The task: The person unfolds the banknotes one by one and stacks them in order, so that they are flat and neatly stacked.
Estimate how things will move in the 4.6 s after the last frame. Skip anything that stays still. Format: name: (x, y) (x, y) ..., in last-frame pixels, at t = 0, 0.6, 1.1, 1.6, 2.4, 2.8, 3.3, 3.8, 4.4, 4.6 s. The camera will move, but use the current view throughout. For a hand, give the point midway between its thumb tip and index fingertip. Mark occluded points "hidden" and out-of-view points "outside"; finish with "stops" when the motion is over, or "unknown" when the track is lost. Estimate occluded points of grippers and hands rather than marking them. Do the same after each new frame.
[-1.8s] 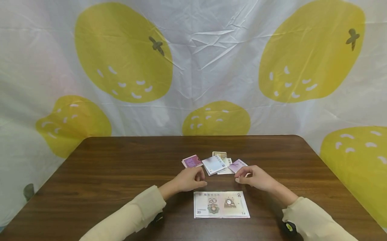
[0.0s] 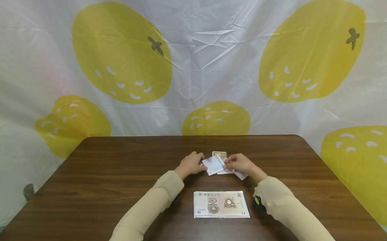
blue 10 banknote: (213, 165) (213, 165) (216, 163) (219, 158) (223, 160) (223, 159) (223, 159) (222, 158) (216, 153) (216, 154)
left hand: (207, 161) (205, 160) (207, 157) (209, 157) (214, 159) (216, 157) (216, 158) (214, 156) (210, 156) (210, 157)
right hand: (226, 162) (226, 162) (227, 158) (228, 151) (232, 154) stops

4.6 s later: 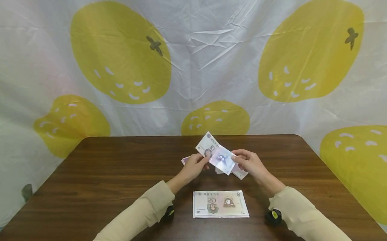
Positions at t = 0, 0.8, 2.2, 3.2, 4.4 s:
blue 10 banknote: (216, 153) (222, 167) (222, 195) (221, 202) (221, 203)
left hand: (210, 157) (208, 156) (204, 182) (203, 189) (212, 171)
right hand: (232, 154) (237, 158) (234, 179) (234, 188) (245, 164)

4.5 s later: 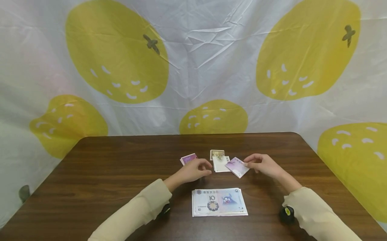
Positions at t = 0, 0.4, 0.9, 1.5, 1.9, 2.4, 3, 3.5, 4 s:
light purple 5 banknote: (238, 167) (238, 167) (237, 167) (234, 170) (232, 172) (232, 173) (229, 170) (227, 164) (229, 167)
left hand: (212, 168) (217, 165) (220, 163) (223, 166) (222, 168) (221, 169) (221, 166) (219, 164) (221, 158)
right hand: (245, 161) (247, 158) (246, 162) (240, 167) (238, 168) (240, 167) (236, 159) (235, 160) (235, 162)

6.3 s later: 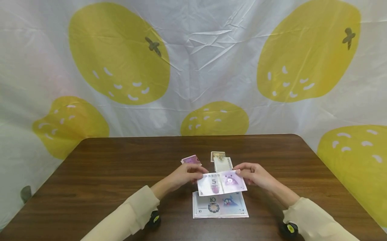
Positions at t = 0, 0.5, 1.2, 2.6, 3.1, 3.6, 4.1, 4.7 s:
light purple 5 banknote: (222, 183) (221, 189) (219, 199) stops
left hand: (207, 171) (206, 176) (206, 186) (208, 174) (211, 165) (214, 160) (218, 159) (218, 161)
right hand: (235, 169) (234, 175) (233, 185) (237, 170) (237, 161) (236, 158) (232, 159) (230, 160)

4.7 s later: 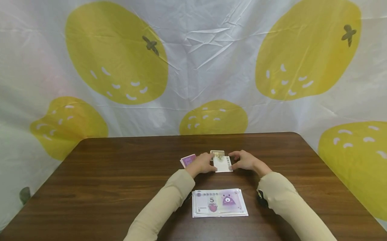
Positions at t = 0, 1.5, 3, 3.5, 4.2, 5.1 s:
pale green 1 banknote: (223, 164) (222, 157) (221, 162) (220, 167) (223, 168) (218, 175)
left hand: (217, 160) (212, 155) (216, 154) (215, 155) (215, 157) (209, 163)

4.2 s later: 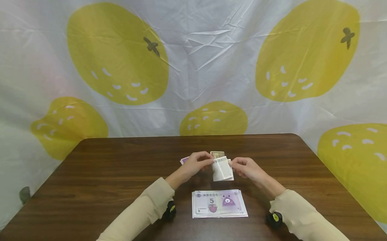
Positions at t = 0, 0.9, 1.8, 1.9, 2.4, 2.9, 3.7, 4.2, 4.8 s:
pale green 1 banknote: (223, 169) (218, 176) (220, 191) (220, 194) (219, 201) stops
left hand: (215, 158) (209, 164) (210, 179) (209, 181) (208, 187) (207, 189) (201, 170) (187, 158) (185, 157)
right hand: (230, 163) (233, 165) (234, 177) (234, 179) (233, 186) (233, 189) (236, 173) (238, 159) (225, 151)

